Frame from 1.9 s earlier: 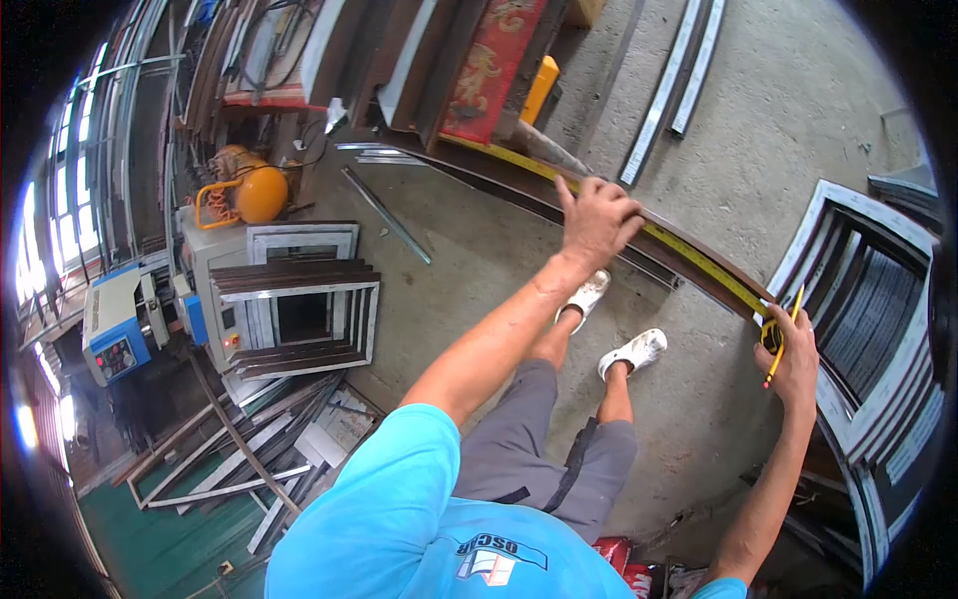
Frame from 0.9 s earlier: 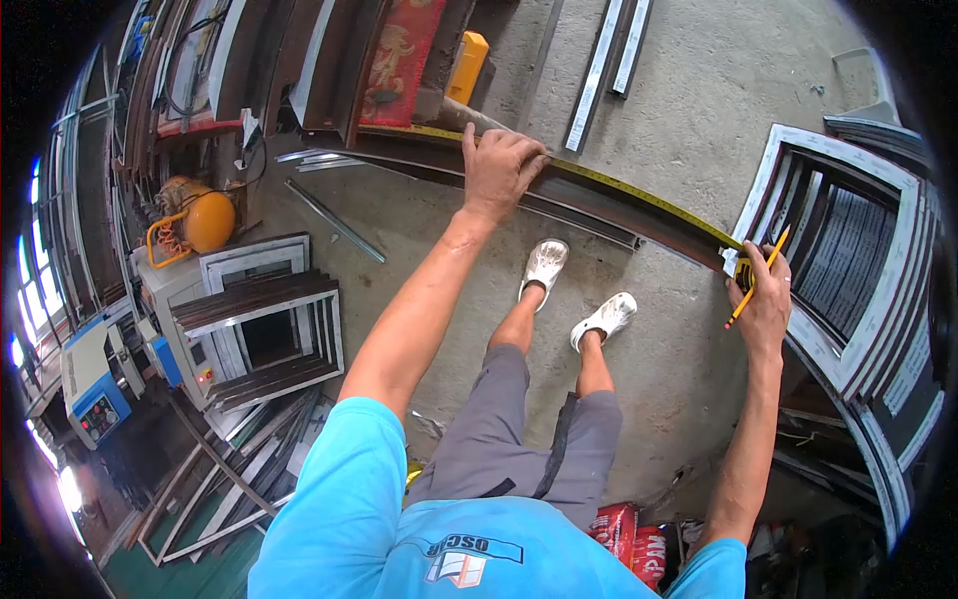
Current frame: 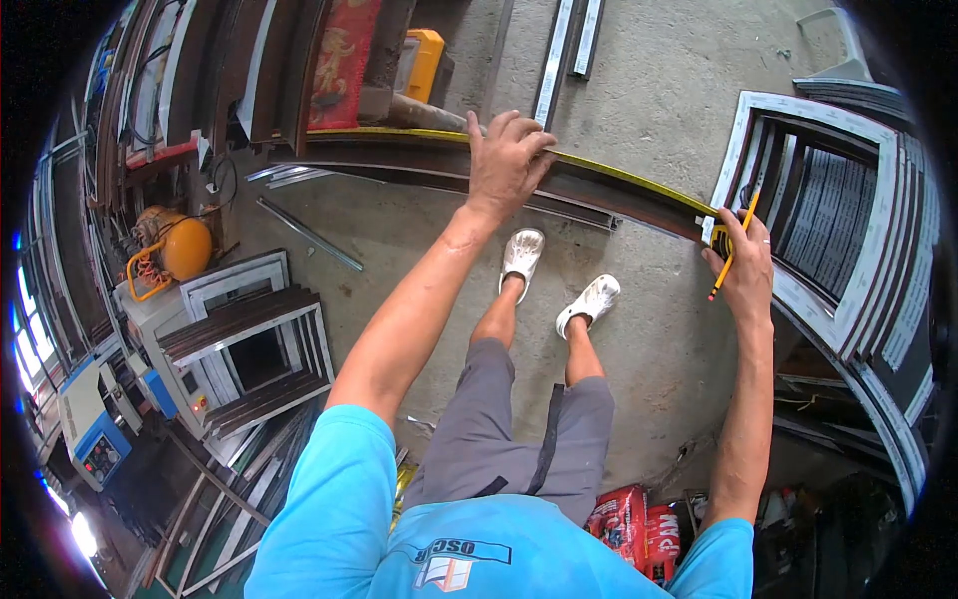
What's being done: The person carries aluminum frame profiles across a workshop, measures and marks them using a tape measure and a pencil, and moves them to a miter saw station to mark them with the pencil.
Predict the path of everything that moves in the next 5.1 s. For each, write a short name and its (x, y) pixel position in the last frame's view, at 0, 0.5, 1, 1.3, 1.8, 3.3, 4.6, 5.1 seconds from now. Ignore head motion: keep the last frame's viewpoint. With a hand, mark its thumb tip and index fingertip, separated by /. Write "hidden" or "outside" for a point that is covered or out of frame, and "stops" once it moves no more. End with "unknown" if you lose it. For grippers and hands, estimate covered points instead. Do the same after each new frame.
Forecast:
yellow and black tape measure: (720, 240) (697, 241) (695, 237) (690, 238) (692, 236) (730, 225) (739, 235) (738, 237)
yellow pencil: (733, 246) (711, 244) (711, 237) (705, 241) (708, 237) (743, 234) (688, 241) (690, 237)
left hand: (554, 155)/(552, 144) (522, 154)/(517, 147) (516, 155)/(512, 148) (511, 154)/(508, 147) (513, 154)/(510, 148) (714, 213)/(718, 204) stops
right hand: (717, 254)/(727, 210) (701, 256)/(701, 207) (702, 255)/(699, 204) (697, 256)/(695, 204) (699, 254)/(696, 202) (730, 248)/(744, 199) (662, 207)/(659, 189) (657, 198)/(658, 190)

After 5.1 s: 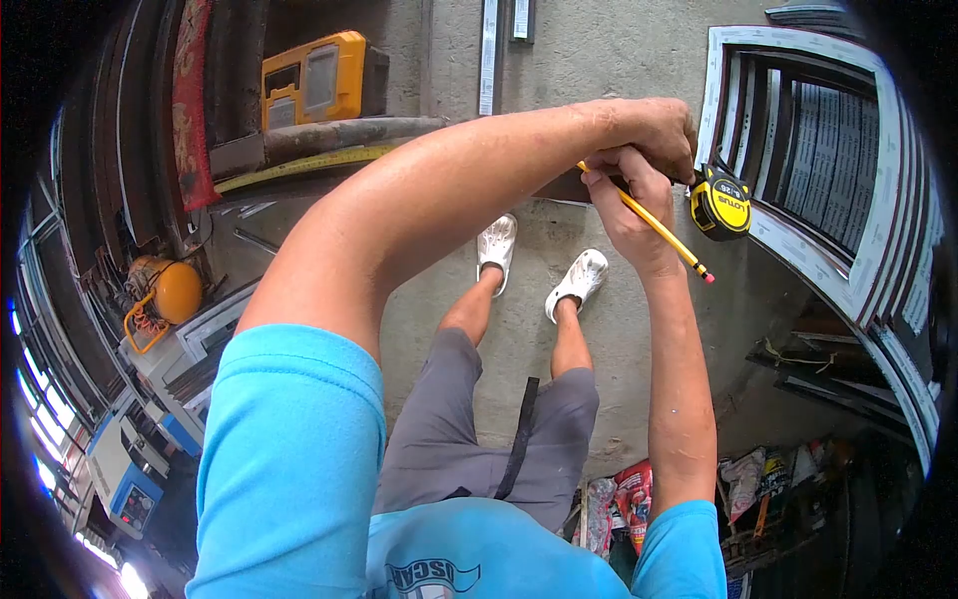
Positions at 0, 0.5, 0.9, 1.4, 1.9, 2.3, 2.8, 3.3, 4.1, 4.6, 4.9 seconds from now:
yellow and black tape measure: (720, 204) (719, 205) (721, 202) (726, 202) (718, 199) (733, 206) (733, 202) (750, 212) (740, 232) stops
yellow pencil: (647, 219) (635, 230) (644, 222) (656, 251) (732, 245) (757, 236) (754, 229) (769, 239) (758, 257) stops
left hand: (686, 181)/(684, 171) (684, 182)/(682, 172) (687, 181)/(684, 171) (695, 184)/(680, 169) (691, 178)/(688, 169) (706, 189)/(699, 177) (670, 183)/(656, 168) (691, 192)/(682, 178) (686, 212)/(676, 196) (679, 209)/(673, 193) (679, 209)/(671, 193)
right hand: (594, 175)/(595, 164) (592, 181)/(598, 173) (596, 177)/(600, 167) (598, 196)/(598, 183) (712, 212)/(734, 173) (731, 209)/(738, 168) (736, 196)/(736, 163) (749, 204)/(752, 172) (741, 227)/(744, 195) (735, 223)/(740, 192) (735, 221)/(740, 190)

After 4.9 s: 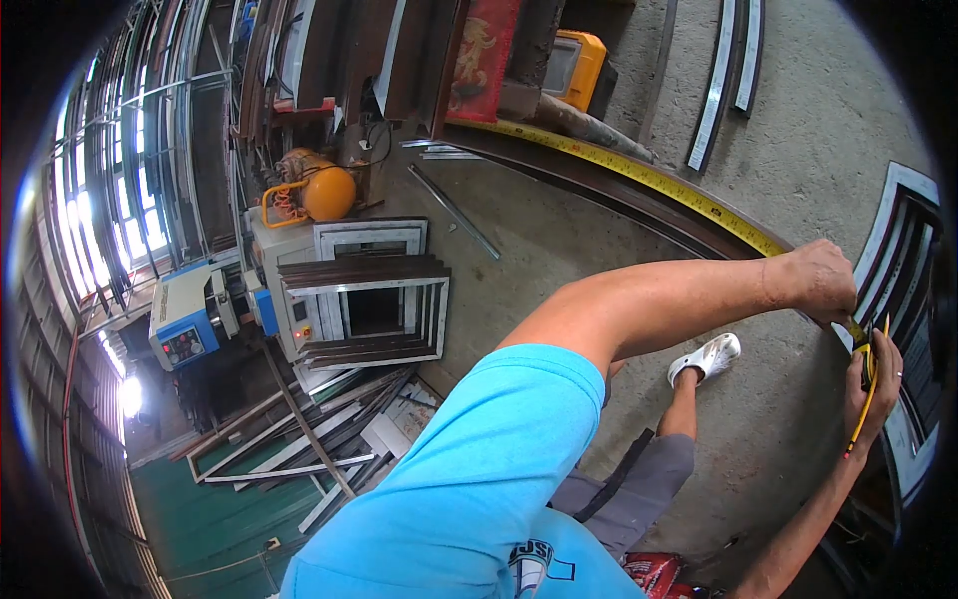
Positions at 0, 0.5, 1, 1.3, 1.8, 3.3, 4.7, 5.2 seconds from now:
yellow and black tape measure: (867, 365) (867, 360) (858, 342) stops
yellow pencil: (870, 391) (870, 388) (856, 373) (856, 365) (854, 359) (812, 340) (816, 332) (819, 330)
left hand: (835, 327)/(834, 310) (845, 319)/(843, 305) (849, 316)/(853, 309) (854, 313)/(856, 304) (847, 307)/(855, 298) stops
right hand: (867, 357)/(880, 331) (866, 353)/(884, 328) (838, 345)/(876, 319) (836, 337)/(876, 317) (833, 333)/(874, 315) (788, 277)/(793, 274) (788, 271)/(791, 266) (788, 270)/(790, 266)

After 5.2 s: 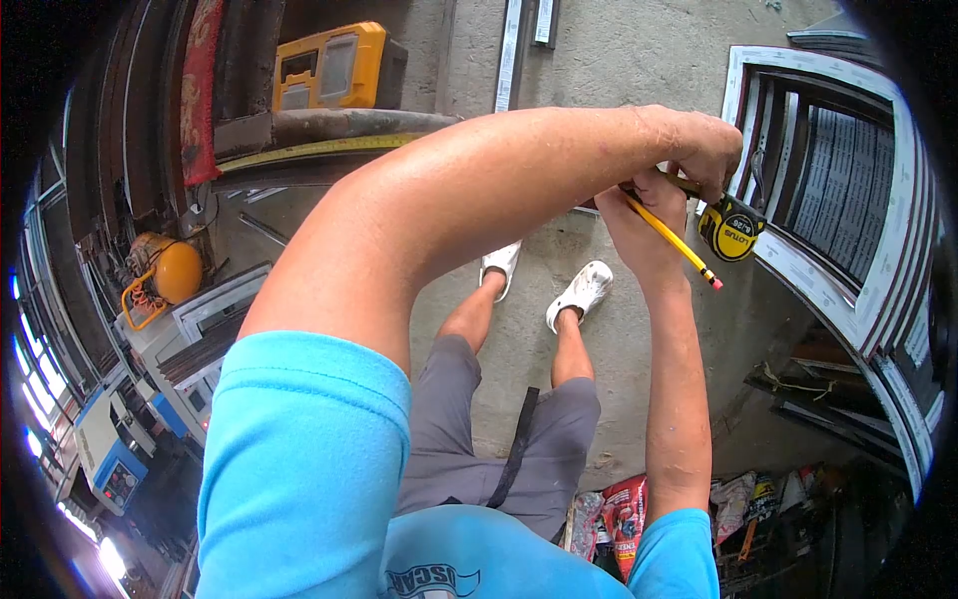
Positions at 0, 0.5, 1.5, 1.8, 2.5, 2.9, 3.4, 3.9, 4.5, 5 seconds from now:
yellow and black tape measure: (730, 229) (730, 230) (723, 187) (670, 140) (559, 98) (570, 96) (568, 97) (609, 110) (729, 287) (749, 268)
yellow pencil: (671, 237) (674, 235) (664, 222) (656, 216) (658, 213) (662, 214) (664, 210) (690, 215) (752, 305) (781, 272)
left hand: (702, 199)/(711, 189) (703, 200)/(711, 189) (697, 161)/(697, 158) (642, 118)/(638, 114) (524, 86)/(523, 81) (536, 82)/(533, 76) (537, 82)/(531, 76) (569, 91)/(566, 90) (494, 222)/(483, 215) (459, 175)/(439, 169)
right hand: (605, 185)/(607, 179) (604, 184)/(608, 178) (608, 179)/(612, 176) (608, 176)/(612, 181) (608, 174)/(615, 181) (608, 173)/(616, 181) (609, 170)/(615, 176) (633, 167)/(657, 127) (718, 312)/(714, 234) (744, 277)/(735, 216)

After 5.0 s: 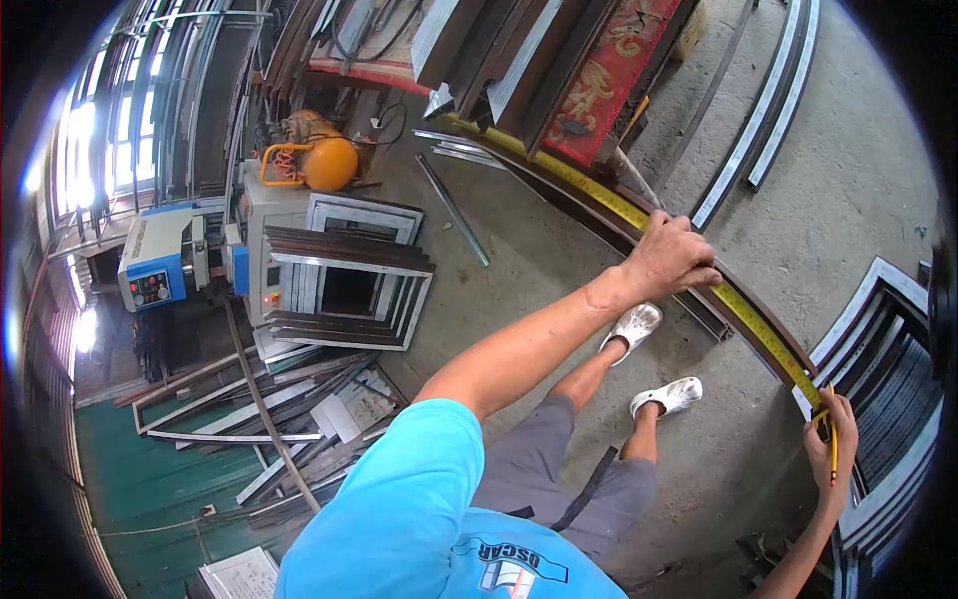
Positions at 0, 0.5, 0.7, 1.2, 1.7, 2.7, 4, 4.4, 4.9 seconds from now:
yellow and black tape measure: (823, 424) (823, 442) (824, 441) (834, 414) (830, 412) (794, 432) (665, 504) (665, 500) (674, 493)
yellow pencil: (834, 437) (832, 455) (833, 456) (835, 428) (828, 428) (791, 455) (693, 521) (683, 529) (682, 528)
three-sided brown and white aluminum frame: (636, 232) (636, 232) (636, 232) (636, 232) (636, 232) (636, 232) (566, 332) (555, 364) (559, 363)
left hand: (718, 287)/(703, 272) (738, 311)/(730, 295) (739, 308)/(731, 295) (732, 272)/(732, 263) (728, 273)/(730, 265) (706, 314)/(706, 308) (611, 386)/(625, 356) (586, 416)/(609, 380) (623, 364)/(613, 358)
right hand: (815, 431)/(827, 395) (815, 446)/(827, 416) (816, 445)/(829, 416) (825, 416)/(842, 390) (822, 412)/(838, 390) (780, 435)/(807, 403) (689, 497)/(680, 478) (690, 499)/(685, 480) (701, 494)/(695, 475)

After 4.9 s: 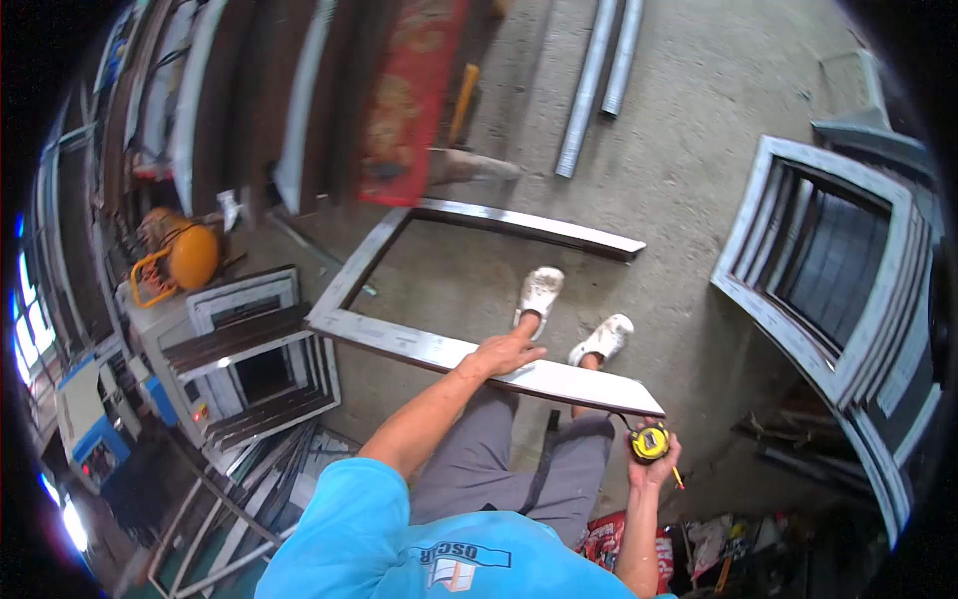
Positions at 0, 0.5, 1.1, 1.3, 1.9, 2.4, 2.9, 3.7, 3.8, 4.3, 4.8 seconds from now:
yellow and black tape measure: (648, 443) (665, 437) (685, 414) (667, 420) (610, 465) (585, 434) (287, 549) outside (151, 567) (54, 293) (55, 224)
yellow pencil: (672, 470) (693, 461) (719, 411) (699, 399) (636, 430) (622, 411) (327, 574) outside outside (57, 322) (42, 262)
three-sided brown and white aluminum frame: (482, 364) (474, 367) (482, 417) (452, 467) outside outside hidden hidden hidden hidden hidden
left hand: (542, 355)/(530, 349) (376, 286)/(354, 261) (346, 368)/(322, 356) (310, 438)/(278, 428) outside unknown
right hand: (675, 434)/(661, 419) (692, 424)/(673, 417) (695, 391)/(678, 402) (669, 398)/(656, 409) (601, 453)/(589, 458) (570, 440)/(563, 413) (272, 565)/(254, 497) outside/(192, 557) unknown

